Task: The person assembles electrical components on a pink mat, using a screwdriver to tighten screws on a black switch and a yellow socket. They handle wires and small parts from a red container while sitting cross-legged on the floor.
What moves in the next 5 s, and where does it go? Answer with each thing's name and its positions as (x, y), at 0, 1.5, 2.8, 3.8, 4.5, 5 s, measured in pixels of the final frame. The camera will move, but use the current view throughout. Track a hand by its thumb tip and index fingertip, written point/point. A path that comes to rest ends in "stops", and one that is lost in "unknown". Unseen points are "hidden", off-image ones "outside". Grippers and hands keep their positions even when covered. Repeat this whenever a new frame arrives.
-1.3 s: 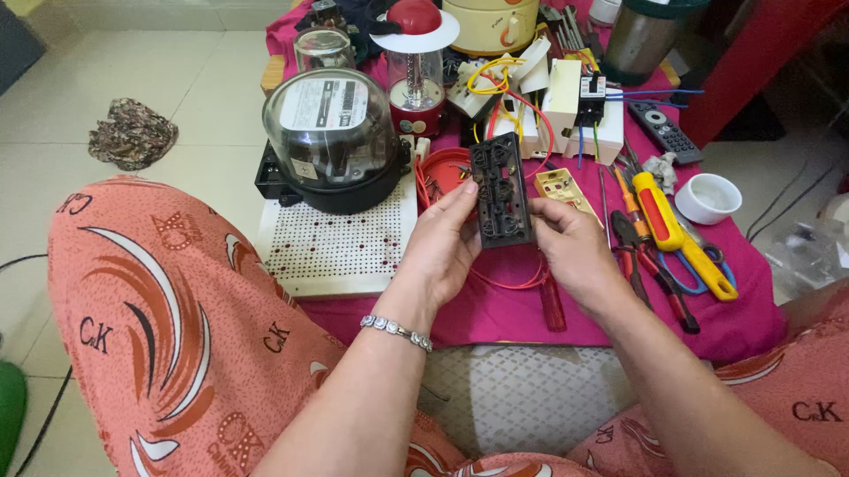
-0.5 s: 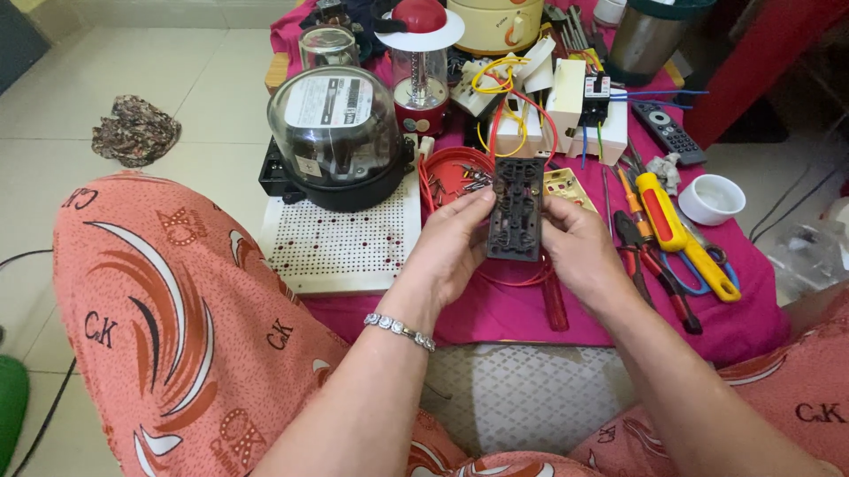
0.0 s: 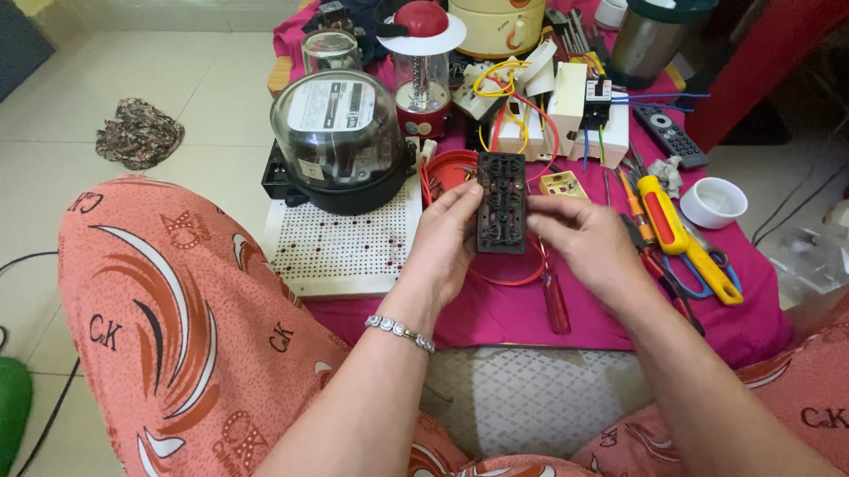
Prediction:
black switch board: (501, 203) (533, 226) (533, 217) (520, 218) (529, 221) (527, 219)
thin red wire: (515, 282) hidden (546, 209) (533, 210) hidden hidden
left hand: (476, 188)/(478, 181) (526, 216)/(526, 203) (523, 218)/(527, 204) (508, 214)/(510, 199) (525, 231)/(522, 206) (523, 229)/(518, 203)
right hand: (535, 227)/(528, 206) (556, 209)/(555, 195) (559, 217)/(556, 203) (557, 218)/(550, 211) (550, 214)/(545, 212) (559, 203)/(552, 204)

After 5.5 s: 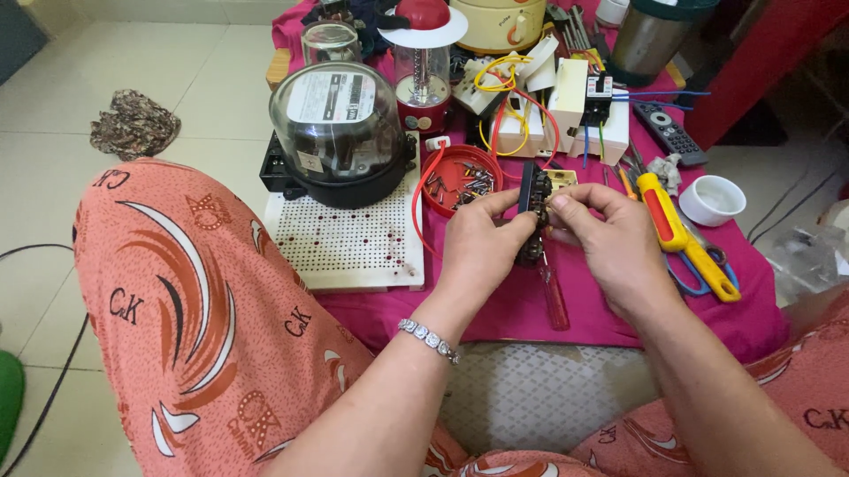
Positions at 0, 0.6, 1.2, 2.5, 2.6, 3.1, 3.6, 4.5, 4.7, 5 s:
black switch board: (533, 212) (537, 220) (540, 226) (541, 229) (539, 230) (533, 215) (523, 213) stops
left hand: (528, 225)/(525, 197) (539, 232)/(532, 206) (542, 233)/(539, 215) (539, 237)/(535, 219) (536, 235)/(531, 219) (530, 229)/(526, 211) (511, 214)/(507, 197) (519, 211)/(506, 199) (512, 209)/(504, 198) (505, 210)/(500, 199)
right hand: (561, 197)/(554, 198) (554, 200)/(552, 198) (556, 199)/(557, 194) (556, 222)/(559, 221) (555, 224)/(555, 222) (542, 216)/(552, 218) (591, 196)/(586, 192) (544, 200)/(545, 198) (542, 204)/(543, 200) (541, 207)/(540, 201)

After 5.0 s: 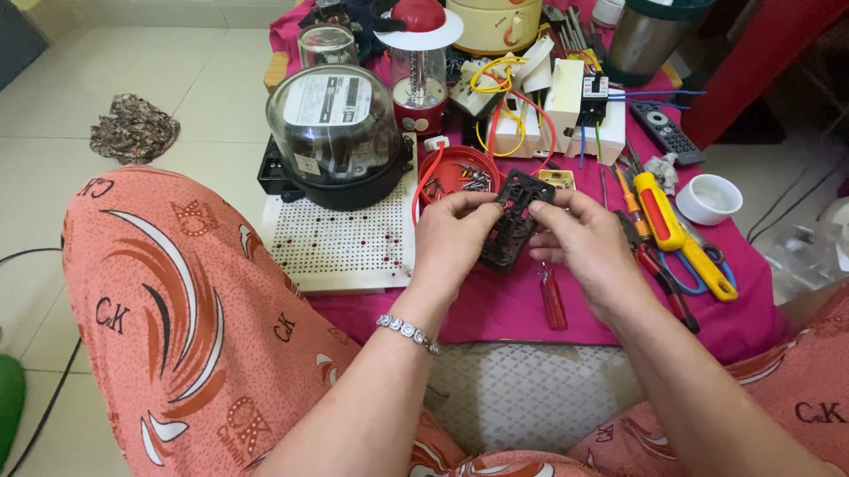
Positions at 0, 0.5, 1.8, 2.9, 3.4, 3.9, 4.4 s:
black switch board: (515, 219) (515, 217) (528, 226) (508, 220) (504, 213) (508, 212) (503, 205)
left hand: (499, 211)/(495, 200) (497, 209)/(500, 195) (504, 218)/(513, 209) (500, 216)/(502, 196) (490, 207)/(490, 188) stops
right hand: (536, 208)/(535, 202) (539, 205)/(535, 204) (524, 219)/(537, 223) (515, 217)/(528, 212) (522, 223)/(513, 203) (524, 228)/(516, 207) (527, 219)/(519, 204)

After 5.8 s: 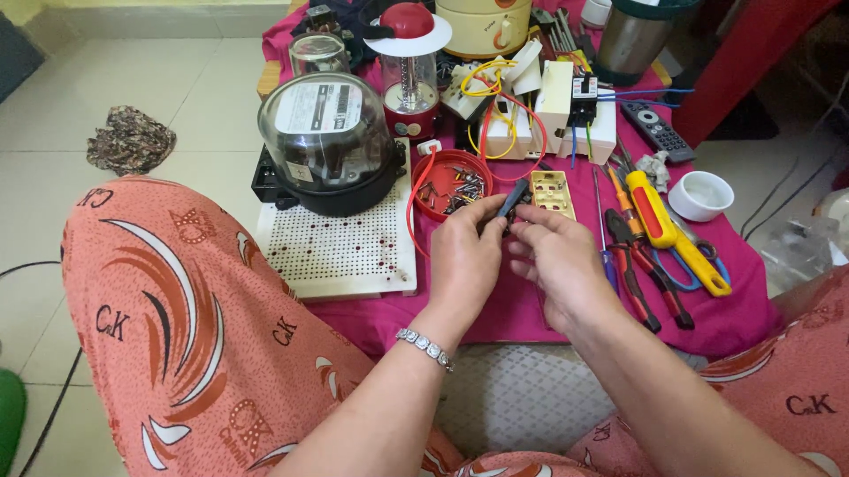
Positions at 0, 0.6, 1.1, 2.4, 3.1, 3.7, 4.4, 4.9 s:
black switch board: (509, 212) (504, 207) (498, 206) (460, 188) (450, 180) (448, 178) (451, 180) (456, 180)
red-handled screwdriver: (543, 291) (543, 291) (543, 291) (549, 263) (576, 243) (559, 245) (566, 246) (565, 251)
thin red wire: hidden hidden hidden (499, 218) (505, 182) stops
left hand: (500, 226)/(508, 201) (494, 223)/(502, 198) (499, 223)/(496, 194) (454, 206)/(460, 183) (449, 195)/(447, 174) (448, 191)/(447, 172) (452, 192)/(451, 174) (454, 193)/(456, 176)
right hand: (517, 229)/(520, 210) (514, 232)/(512, 213) (524, 226)/(506, 211) (545, 273)/(552, 265) (579, 287)/(569, 267) (569, 284)/(567, 268) (575, 282)/(568, 268) (582, 271)/(555, 271)

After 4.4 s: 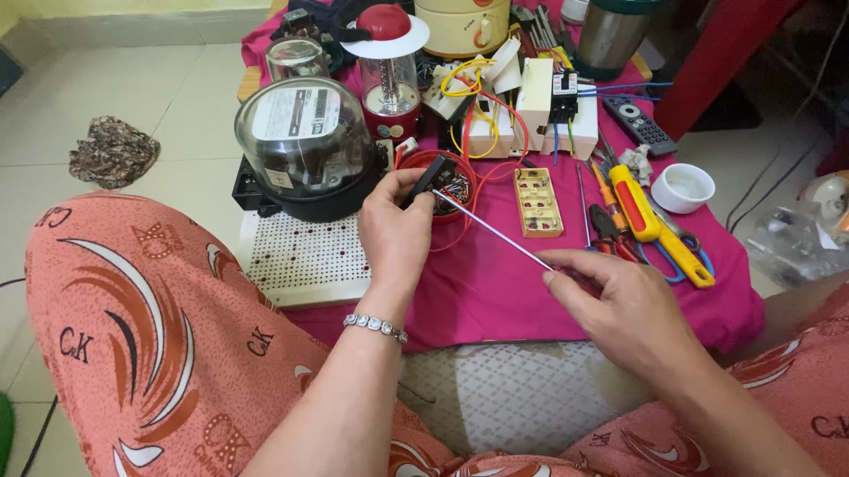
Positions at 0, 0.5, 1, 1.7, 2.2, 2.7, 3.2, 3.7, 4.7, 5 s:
black switch board: (427, 184) (432, 183) (440, 194) (441, 195) (451, 197) (453, 196) (442, 187) (443, 187) (448, 183) (449, 183)
red-handled screwdriver: (524, 252) (525, 255) (526, 253) (527, 248) (544, 228) (532, 229) (533, 242) (535, 247) (536, 253) (542, 262)
thin red wire: (480, 187) (481, 187) (488, 194) (490, 194) (495, 198) (489, 196) (482, 184) stops
right hand: (554, 283)/(548, 268) (561, 270)/(535, 271) (553, 279)/(540, 263) (557, 272)/(543, 257) (570, 253)/(554, 249) (566, 258)/(548, 254) (564, 278)/(553, 260) (562, 279)/(554, 268) (568, 269)/(549, 261) (573, 260)/(553, 273)

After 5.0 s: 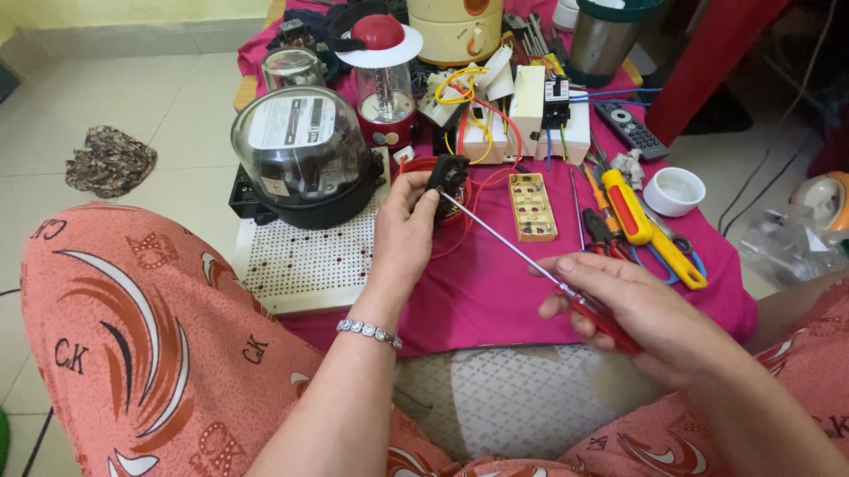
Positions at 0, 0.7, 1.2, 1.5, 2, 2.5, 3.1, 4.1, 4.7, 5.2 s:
red-handled screwdriver: (536, 266) (545, 262) (545, 259) (540, 265) (537, 267) (538, 266) (535, 267) (531, 255) (534, 258) (525, 296)
left hand: (431, 198)/(439, 181) (435, 199)/(441, 175) (437, 201)/(443, 175) (435, 199)/(442, 177) (434, 199)/(441, 176) (434, 199)/(443, 176) (430, 201)/(439, 176) (419, 191)/(421, 175) (434, 202)/(436, 182) (430, 204)/(435, 186)
right hand: (568, 264)/(548, 277) (577, 261)/(559, 275) (569, 277)/(557, 272) (574, 269)/(553, 294) (566, 262)/(549, 299) (566, 269)/(551, 275) (555, 285)/(545, 278) (552, 272)/(539, 265) (552, 272)/(539, 262) (537, 304)/(520, 297)

